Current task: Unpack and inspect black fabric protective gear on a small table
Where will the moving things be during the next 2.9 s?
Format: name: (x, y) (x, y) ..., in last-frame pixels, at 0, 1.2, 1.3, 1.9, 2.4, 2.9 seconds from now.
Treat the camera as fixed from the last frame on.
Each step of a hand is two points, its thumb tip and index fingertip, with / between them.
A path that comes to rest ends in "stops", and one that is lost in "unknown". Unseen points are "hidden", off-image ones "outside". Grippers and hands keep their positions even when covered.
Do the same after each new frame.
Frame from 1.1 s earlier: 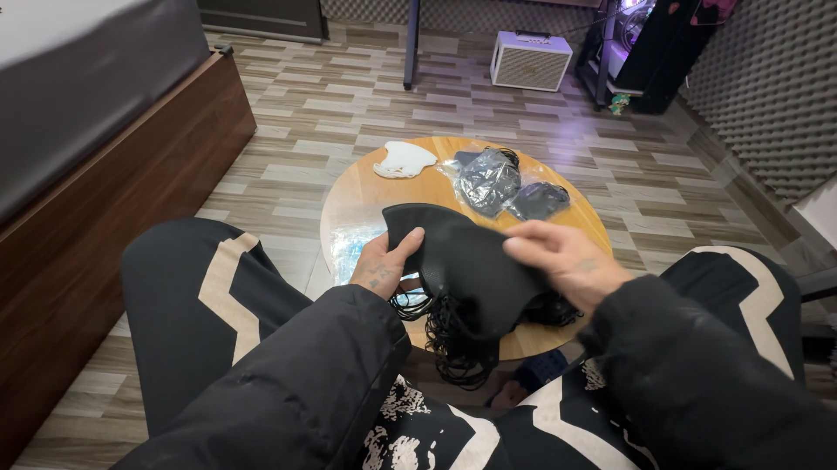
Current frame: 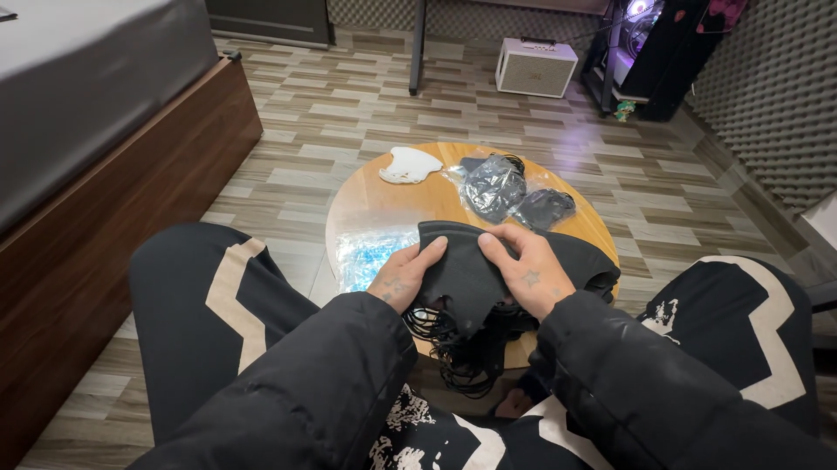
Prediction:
stack of black fabric masks: (460, 272) (458, 261) (449, 252) stops
left hand: (452, 238)/(454, 250) (458, 252)/(450, 263) (441, 241)/(437, 254) stops
right hand: (481, 238)/(476, 239) (523, 225)/(509, 221) (526, 251)/(530, 236) (512, 287)/(534, 251) (519, 280)/(546, 248) (543, 256)/(537, 241)

